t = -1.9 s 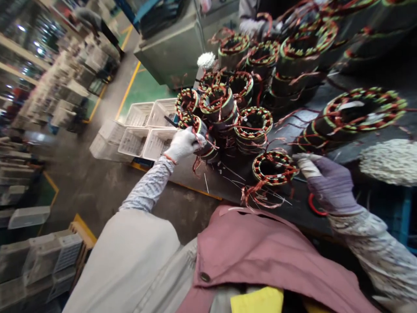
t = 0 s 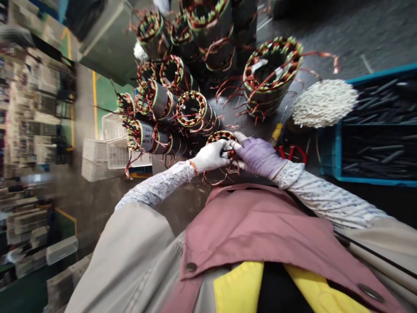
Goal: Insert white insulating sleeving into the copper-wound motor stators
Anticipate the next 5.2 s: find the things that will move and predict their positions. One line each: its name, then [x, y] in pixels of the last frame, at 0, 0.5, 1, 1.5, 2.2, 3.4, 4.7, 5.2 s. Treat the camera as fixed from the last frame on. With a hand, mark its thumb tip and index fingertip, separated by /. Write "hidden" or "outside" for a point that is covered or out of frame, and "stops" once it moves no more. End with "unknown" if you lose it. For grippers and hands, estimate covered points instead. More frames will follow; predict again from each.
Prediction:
copper-wound stator: [222, 148] [221, 147] [216, 151] [197, 152] [195, 148] [195, 148] hidden hidden
copper-wound stator: hidden hidden hidden [225, 150] [225, 150] [225, 149] [194, 149] [193, 148]
stack of copper-wound stators: [199, 130] [199, 130] [199, 130] [199, 130] [199, 130] [199, 130] [199, 130] [207, 127]
left hand: [230, 161]/[228, 153] [236, 152]/[235, 160] unknown

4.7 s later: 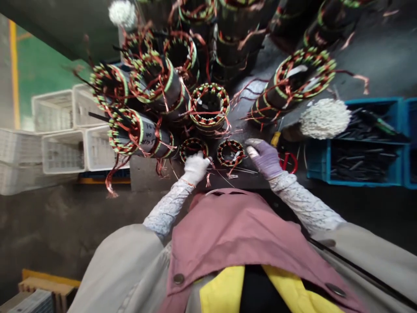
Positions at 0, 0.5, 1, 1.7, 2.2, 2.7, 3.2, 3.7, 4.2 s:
copper-wound stator: [230, 154] [230, 154] [230, 154] [237, 163] [240, 166] [239, 168] [238, 164] [239, 164] [228, 163]
copper-wound stator: [210, 105] [209, 104] [243, 111] stops
stack of copper-wound stators: [212, 128] [214, 127] [239, 134] [243, 133] stops
left hand: [207, 160]/[206, 159] [208, 160]/[207, 159] [206, 160]/[201, 156] [235, 173]/[237, 171] [231, 165]/[231, 158] [245, 162]/[239, 162] [238, 174]/[235, 169] [238, 162]/[237, 167] [233, 178]/[233, 178]
right hand: [248, 146]/[244, 142] [232, 132]/[231, 131] [248, 137]/[250, 140] [247, 166]/[244, 160] [247, 168]/[243, 160] [245, 168]/[242, 163] [243, 171]/[241, 161] [242, 171]/[239, 161] [225, 152]/[222, 153]

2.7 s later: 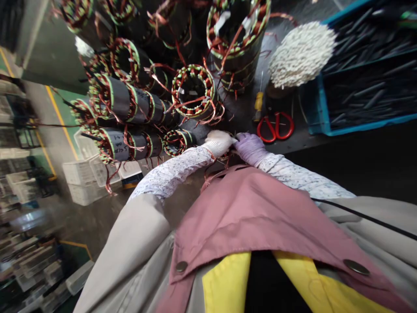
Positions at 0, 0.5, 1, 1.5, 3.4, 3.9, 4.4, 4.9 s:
copper-wound stator: [223, 149] [221, 144] [221, 145] [214, 146] [163, 137] stops
copper-wound stator: [194, 91] [194, 91] [194, 91] [194, 91] [195, 92] [212, 123] [219, 115] [206, 124]
stack of copper-wound stators: [205, 114] [205, 114] [205, 114] [205, 114] [203, 118] [227, 129] stops
left hand: [232, 140]/[227, 141] [227, 154]/[225, 150] [222, 143]/[224, 148] [226, 159]/[227, 159] [188, 105]/[193, 107] [207, 129]/[211, 126] [208, 132]/[214, 132] [213, 135]/[218, 133]
right hand: [232, 147]/[231, 142] [230, 150]/[229, 140] [230, 150]/[228, 141] [208, 136]/[209, 138] [189, 130]/[192, 128] [233, 126]/[234, 133] [364, 97]/[371, 102] [376, 87]/[336, 99]

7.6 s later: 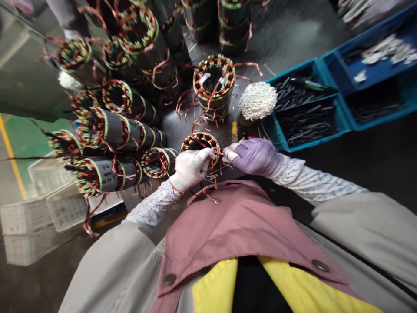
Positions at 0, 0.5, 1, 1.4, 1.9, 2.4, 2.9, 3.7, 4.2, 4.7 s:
black insulating sleeves: [222, 155] [230, 150] hidden hidden hidden hidden hidden hidden hidden hidden
black insulating sleeves: hidden hidden [299, 129] [233, 156] [225, 155] [225, 153] [226, 155] [220, 156] [226, 153] [216, 157]
right hand: [226, 160]/[225, 153] [237, 154]/[233, 150] [298, 117]/[297, 119] [237, 160]/[235, 155] [230, 157]/[232, 152] [228, 159]/[228, 152] [230, 160]/[227, 151] [220, 154]/[223, 162] [229, 160]/[232, 153] [221, 144]/[220, 161]

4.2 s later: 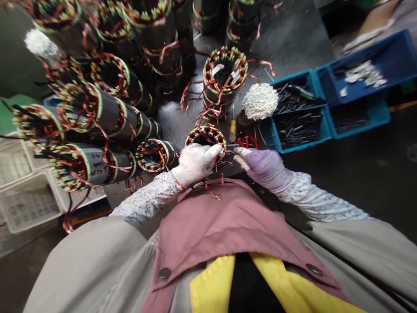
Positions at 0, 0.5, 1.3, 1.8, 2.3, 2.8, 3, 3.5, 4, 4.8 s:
left hand: [213, 155]/[218, 149] [212, 154]/[217, 149] [207, 154]/[217, 149] [207, 153]/[214, 149] [208, 153]/[220, 149] [206, 154]/[214, 150] [203, 154]/[215, 149] [203, 152]/[212, 147] [206, 153]/[216, 148] [206, 154]/[218, 148]
right hand: [233, 157]/[234, 150] [229, 140]/[225, 157] [279, 124]/[292, 133] [229, 158]/[231, 162] [226, 151]/[221, 151] [222, 154]/[217, 153] [216, 153]/[214, 156] [279, 141]/[278, 141] [236, 147]/[233, 150] [221, 149]/[215, 146]

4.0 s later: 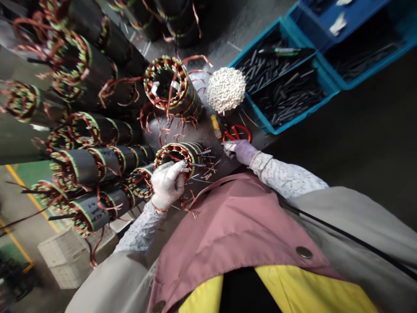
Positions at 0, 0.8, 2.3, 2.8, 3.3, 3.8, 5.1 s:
copper-wound stator: [174, 162] [174, 161] [176, 163] [182, 165] [179, 165] [178, 167] [176, 168]
left hand: [180, 172]/[187, 165] [181, 174]/[188, 165] [185, 174]/[190, 165] [165, 158]/[171, 147] [163, 156]/[164, 155] [168, 157]/[168, 160] [187, 189]/[187, 187]
right hand: [223, 145]/[221, 149] [210, 151]/[205, 149] [207, 153]/[211, 156] [203, 160]/[196, 152] [180, 159]/[181, 152] [195, 173]/[183, 156] [187, 159]/[175, 148]

